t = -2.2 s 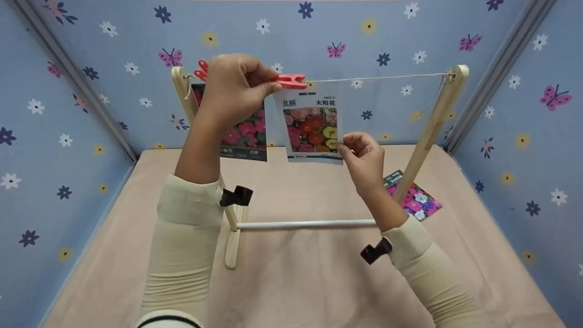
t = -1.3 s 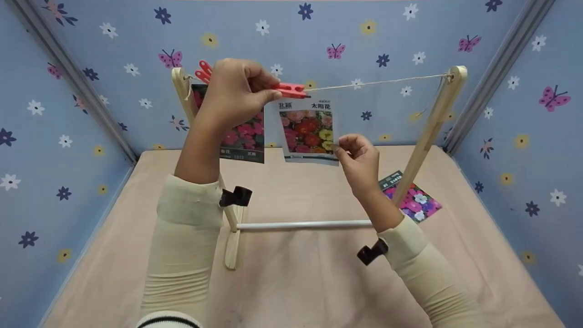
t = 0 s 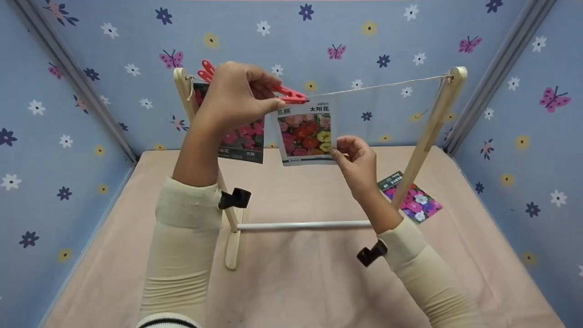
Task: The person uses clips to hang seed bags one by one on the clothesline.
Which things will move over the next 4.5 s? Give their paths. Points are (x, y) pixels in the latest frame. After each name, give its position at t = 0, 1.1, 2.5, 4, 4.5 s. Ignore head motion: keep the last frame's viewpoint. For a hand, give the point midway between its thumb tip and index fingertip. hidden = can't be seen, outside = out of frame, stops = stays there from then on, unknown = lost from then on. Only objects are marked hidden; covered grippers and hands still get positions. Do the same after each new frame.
left hand: (276, 91) (270, 83) (237, 189) (177, 221) (166, 227)
right hand: (327, 143) (335, 147) (373, 188) (430, 209) (437, 212)

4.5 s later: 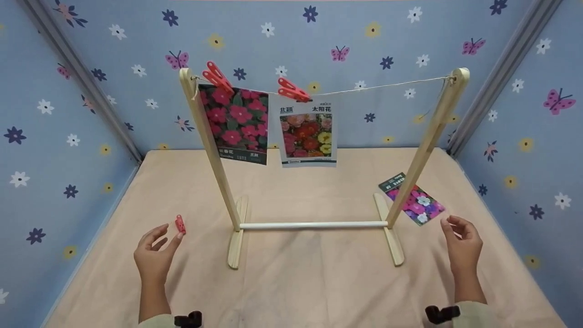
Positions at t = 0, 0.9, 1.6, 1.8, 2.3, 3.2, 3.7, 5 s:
red clothespin: (180, 224) (180, 224) (186, 224) (187, 224) (188, 227) (186, 233) stops
purple and pink petunia seed packet: (414, 200) (414, 200) (417, 202) (421, 206) (430, 214) (437, 227) (438, 227) (436, 238)
left hand: (169, 225) (176, 223) (179, 226) (179, 227) (180, 227) (182, 231) stops
right hand: (440, 213) (416, 212) (418, 220) (424, 225) (432, 224) (427, 235) (426, 226) (426, 241)

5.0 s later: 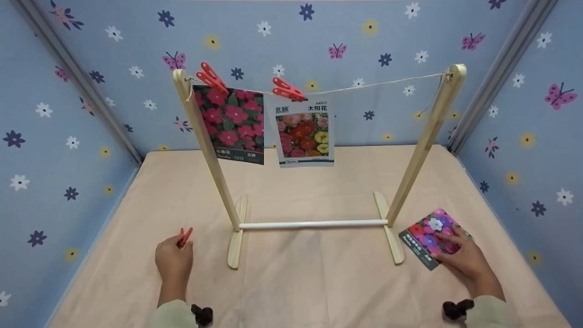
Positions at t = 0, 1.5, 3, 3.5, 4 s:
right hand: (426, 239) (449, 236) (441, 237) stops

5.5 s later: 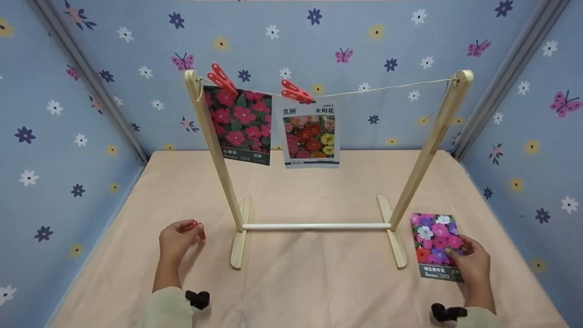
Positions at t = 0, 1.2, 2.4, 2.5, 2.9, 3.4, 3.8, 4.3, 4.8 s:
red clothespin: (200, 231) (213, 212) (261, 197) (267, 195) (295, 184) (321, 156) (335, 133) (353, 111) (373, 89)
purple and pink petunia seed packet: (438, 246) (457, 231) (439, 218) (435, 218) (422, 210) (409, 201) (403, 193) (399, 180) (399, 166)
left hand: (193, 218) (206, 205) (254, 188) (260, 188) (286, 179) (313, 151) (324, 127) (344, 103) (361, 81)
right hand: (447, 238) (472, 224) (456, 211) (453, 211) (439, 205) (427, 195) (420, 188) (418, 175) (418, 162)

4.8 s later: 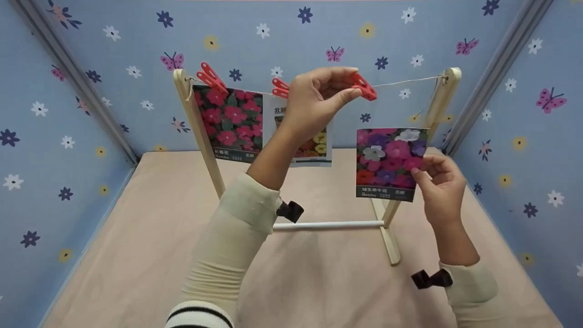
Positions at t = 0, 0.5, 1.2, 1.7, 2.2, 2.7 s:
purple and pink petunia seed packet: (391, 164) (392, 150) (382, 135) stops
right hand: (409, 159) (411, 146) (400, 132) (399, 130) stops

